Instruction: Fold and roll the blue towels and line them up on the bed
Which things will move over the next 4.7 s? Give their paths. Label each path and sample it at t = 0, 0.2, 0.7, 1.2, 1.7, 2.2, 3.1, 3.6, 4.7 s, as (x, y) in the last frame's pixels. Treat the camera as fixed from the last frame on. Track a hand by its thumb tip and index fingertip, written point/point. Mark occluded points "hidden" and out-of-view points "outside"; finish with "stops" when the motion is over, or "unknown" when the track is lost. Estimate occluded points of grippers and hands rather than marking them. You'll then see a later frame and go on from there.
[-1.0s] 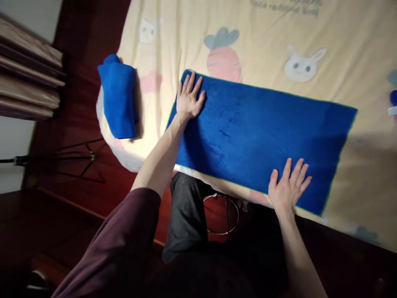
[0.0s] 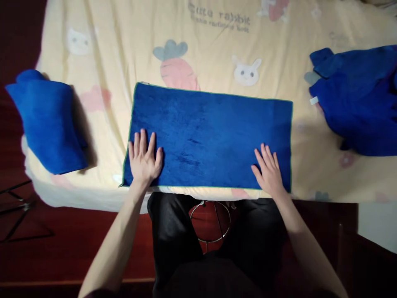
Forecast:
left hand: (160, 144)/(152, 128) (153, 159)/(144, 143) (169, 200)/(158, 184) (214, 217)/(218, 210) (212, 195)/(213, 185) (210, 186)/(210, 188) (209, 191)/(210, 193) (154, 177)/(147, 162) (142, 181)/(131, 169)
right hand: (258, 160)/(259, 142) (267, 173)/(273, 158) (277, 185)/(290, 175) (273, 196)/(285, 184) (275, 171)/(273, 154) (235, 141)/(233, 141) (261, 173)/(262, 159) (285, 185)/(283, 186) (298, 155)/(302, 142)

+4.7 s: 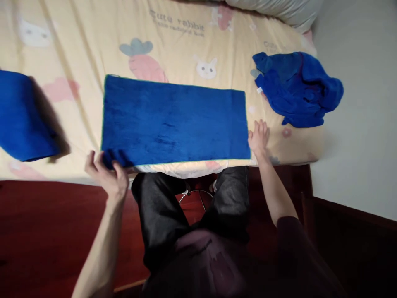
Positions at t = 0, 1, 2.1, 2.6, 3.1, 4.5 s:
blue towel with green edging: (178, 123) (178, 122) (180, 118) (155, 110) hidden (209, 213)
left hand: (121, 163)/(108, 153) (190, 162)/(193, 159) (182, 162)/(186, 165) (49, 125)/(59, 131) unknown
right hand: (251, 130)/(254, 121) (177, 86)/(181, 84) (183, 63)/(185, 57) (228, 26)/outside unknown

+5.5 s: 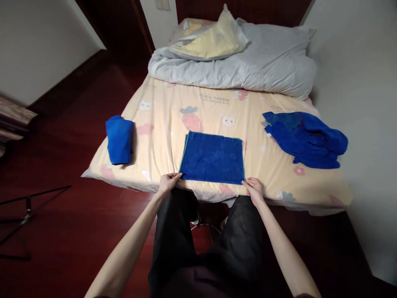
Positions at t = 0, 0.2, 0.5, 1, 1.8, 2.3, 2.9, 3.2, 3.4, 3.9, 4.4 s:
right hand: (241, 181)/(248, 180) (241, 182)/(250, 179) (245, 185)/(254, 183) (243, 187)/(253, 186) (234, 144)/(243, 143) (238, 140)/(242, 139) (237, 142)/(239, 140) (240, 134)/(242, 135) (232, 134)/(233, 129) (226, 138)/(227, 132) (229, 163)/(233, 155)

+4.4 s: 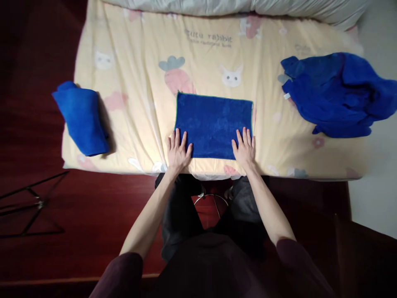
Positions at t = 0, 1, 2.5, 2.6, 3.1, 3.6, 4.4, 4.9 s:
blue towel with green edging: (213, 127) (214, 130) (214, 136) (213, 143) (214, 143) (213, 146) stops
left hand: (191, 145)/(186, 132) (174, 149)/(168, 144) (176, 165)/(181, 163) (176, 169)/(180, 166) (176, 160)/(177, 160) (174, 161)/(173, 161) (175, 161)/(173, 162) (184, 173)/(186, 162)
right hand: (235, 141)/(238, 130) (252, 152)/(254, 150) (254, 167)/(245, 159) (255, 171)/(247, 164) unknown

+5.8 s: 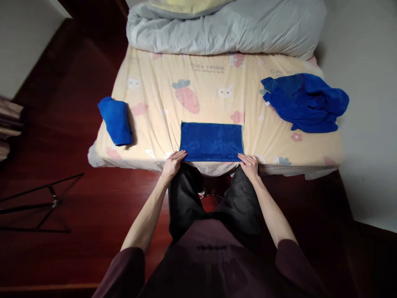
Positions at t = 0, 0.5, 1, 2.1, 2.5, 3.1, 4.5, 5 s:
left hand: (179, 161)/(188, 155) (178, 162)/(183, 155) (178, 165)/(185, 158) (179, 156)/(179, 154) (178, 155)/(177, 154) (177, 155)/(177, 153) (187, 162)/(190, 151) (179, 160)/(184, 150)
right hand: (241, 160)/(235, 157) (245, 160)/(239, 155) (244, 161)/(236, 158) (243, 155)/(243, 154) (242, 154)/(243, 154) (242, 154)/(243, 155) (234, 160)/(232, 154) (243, 159)/(237, 151)

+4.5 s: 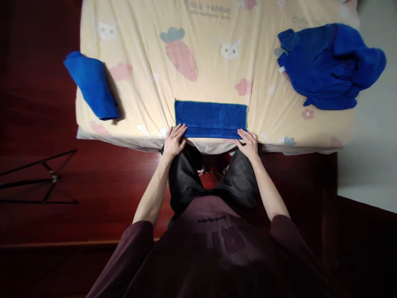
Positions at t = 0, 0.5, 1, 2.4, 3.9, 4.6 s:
left hand: (185, 141)/(189, 128) (177, 138)/(181, 127) (174, 133)/(177, 130) (171, 131)/(172, 134) (185, 138)/(184, 127) (182, 138)/(180, 127)
right hand: (237, 139)/(235, 133) (247, 139)/(240, 129) (249, 136)/(245, 129) (248, 132)/(247, 134) (239, 137)/(238, 130) (242, 138)/(238, 128)

